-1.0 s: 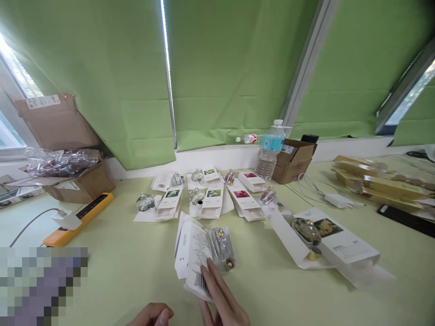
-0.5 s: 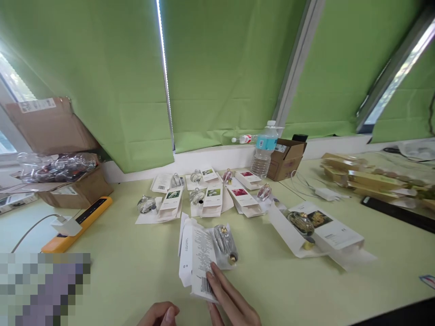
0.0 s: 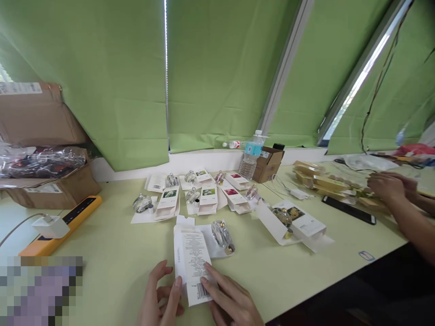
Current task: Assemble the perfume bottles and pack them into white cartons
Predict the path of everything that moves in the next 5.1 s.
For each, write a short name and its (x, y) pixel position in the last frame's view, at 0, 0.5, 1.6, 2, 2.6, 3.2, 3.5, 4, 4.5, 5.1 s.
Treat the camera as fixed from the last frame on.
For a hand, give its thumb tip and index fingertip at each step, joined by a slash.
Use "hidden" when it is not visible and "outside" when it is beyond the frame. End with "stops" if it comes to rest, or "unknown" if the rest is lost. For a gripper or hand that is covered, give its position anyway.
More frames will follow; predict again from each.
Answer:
white carton with yellow flower picture: (193, 264) (188, 275) (203, 299) (194, 295) (188, 281) (190, 232) (189, 236) (186, 242) (183, 248) (185, 246)
left hand: (182, 274)/(169, 263) (182, 278)/(165, 259) (193, 307)/(192, 274) (166, 297)/(167, 279) (171, 282)/(175, 268) (181, 224)/(184, 219) (179, 227)/(184, 224) (175, 231)/(185, 229) (172, 235)/(181, 228) (180, 236)/(182, 225)
right hand: (219, 300)/(203, 280) (215, 316)/(198, 294) (226, 299)/(207, 279) (214, 276)/(201, 274) (201, 302)/(185, 308) (210, 215)/(194, 225) (205, 222)/(193, 227) (201, 228)/(192, 229) (199, 235)/(196, 235) (201, 230)/(193, 230)

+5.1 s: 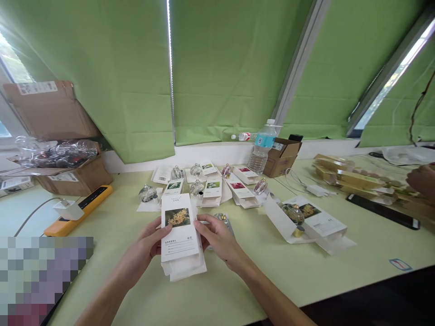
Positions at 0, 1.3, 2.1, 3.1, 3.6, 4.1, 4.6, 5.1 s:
white carton with yellow flower picture: (181, 235) (172, 228) (175, 228) stops
left hand: (174, 225)/(180, 215) (165, 218)/(167, 209) (170, 220)/(168, 211) (163, 217)/(166, 210) (165, 218)/(167, 211) (163, 215)/(167, 210) (164, 219)/(167, 210) (165, 219)/(168, 212)
right hand: (198, 221)/(191, 220) (192, 248)/(189, 215) (193, 241)/(188, 227) (191, 245)/(188, 224) (187, 258)/(189, 217) (188, 269)/(189, 216) (188, 256)/(189, 217) (188, 257)/(188, 217)

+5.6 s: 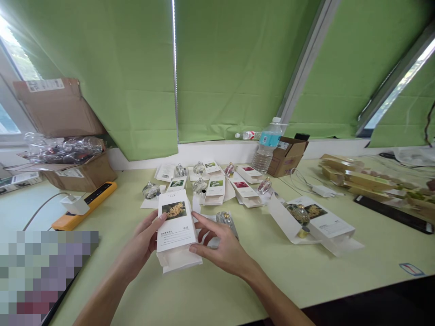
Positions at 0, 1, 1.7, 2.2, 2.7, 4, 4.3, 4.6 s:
white carton with yellow flower picture: (177, 228) (183, 219) (185, 218) (183, 218) (183, 218) (181, 214) stops
left hand: (168, 215)/(172, 208) (167, 236)/(175, 201) (171, 229)/(178, 204) (168, 219)/(174, 204) (169, 217)/(172, 203) (167, 215)/(169, 200) (168, 216)/(170, 201) (170, 216)/(173, 202)
right hand: (193, 252)/(192, 212) (201, 233)/(197, 209) (204, 232)/(199, 208) (203, 230)/(197, 208) (201, 233)/(194, 213) (203, 239)/(194, 228) (202, 239)/(193, 233) (202, 237)/(193, 231)

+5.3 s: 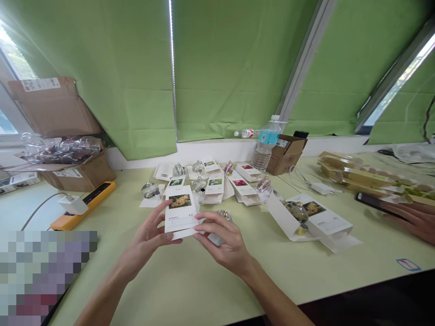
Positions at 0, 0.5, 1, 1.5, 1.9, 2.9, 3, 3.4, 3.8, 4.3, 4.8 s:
white carton with yellow flower picture: (181, 212) (181, 211) (182, 211) (182, 210) (181, 209) (183, 211) (183, 211) (180, 205) (184, 206) (184, 214) (180, 225)
left hand: (174, 229)/(172, 200) (173, 229)/(171, 200) (174, 228)/(172, 199) (177, 232)/(173, 199) (174, 229)/(171, 198) (173, 224)/(174, 202) (169, 220)/(174, 202) (173, 223)/(166, 195) (175, 225)/(180, 210) (176, 226)/(180, 211) (177, 238)/(183, 219)
right hand: (201, 238)/(195, 231) (201, 235)/(196, 231) (202, 235)/(196, 231) (203, 234)/(197, 227) (200, 231)/(196, 212) (200, 229)/(195, 216) (200, 230)/(194, 217) (201, 227)/(198, 207) (199, 226)/(196, 211) (196, 230)/(192, 215) (193, 238)/(186, 225)

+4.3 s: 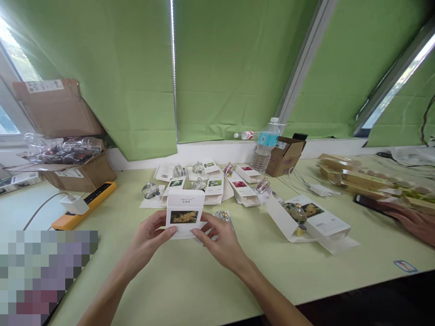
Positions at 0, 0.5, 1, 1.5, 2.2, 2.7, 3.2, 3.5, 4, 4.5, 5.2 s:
white carton with yellow flower picture: (184, 215) (180, 225) (178, 223) (167, 216) (163, 236) (159, 248) (165, 240) (166, 241) (165, 235) (161, 226) (159, 223)
left hand: (177, 226)/(180, 212) (177, 237)/(183, 219) (177, 234)/(180, 223) (166, 227)/(169, 212) (162, 260)/(167, 229) (169, 269)/(167, 229) (176, 265)/(164, 222) (174, 259)/(159, 228) (170, 247)/(161, 230) (160, 237)/(153, 225) (170, 250)/(167, 241)
right hand: (195, 230)/(192, 215) (193, 238)/(186, 225) (193, 234)/(188, 224) (191, 246)/(186, 218) (184, 264)/(174, 236) (175, 282)/(169, 241) (168, 281)/(172, 248) (168, 276)/(178, 258) (175, 260)/(180, 245) (189, 246)/(184, 241) (223, 223)/(227, 215)

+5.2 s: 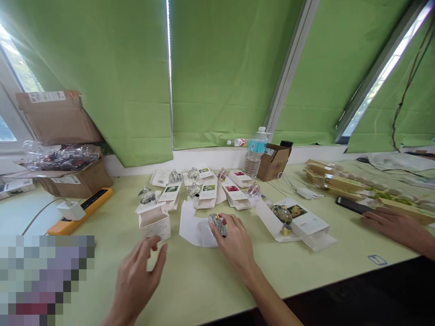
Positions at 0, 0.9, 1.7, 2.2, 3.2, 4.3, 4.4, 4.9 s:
plastic-wrapped glass perfume bottle: (218, 225) (221, 222) (231, 218) stops
white cardboard insert: (197, 229) (197, 229) (200, 230) (199, 229) (199, 236) (198, 242) stops
small gold bottle cap: (220, 239) (220, 239) (220, 239) (220, 239) (232, 229) stops
left hand: (165, 250)/(162, 241) (195, 246)/(190, 231) (189, 244)/(190, 227) (186, 244)/(187, 227) (190, 247)/(180, 232) (188, 259)/(186, 241) (194, 267)/(194, 246) (196, 273)/(197, 250)
right hand: (215, 225)/(219, 217) (222, 223)/(223, 222) (231, 219)/(233, 219) (231, 218)/(233, 211) (226, 228)/(226, 224) (224, 243)/(220, 238) (224, 243)/(219, 235) (223, 244)/(215, 238)

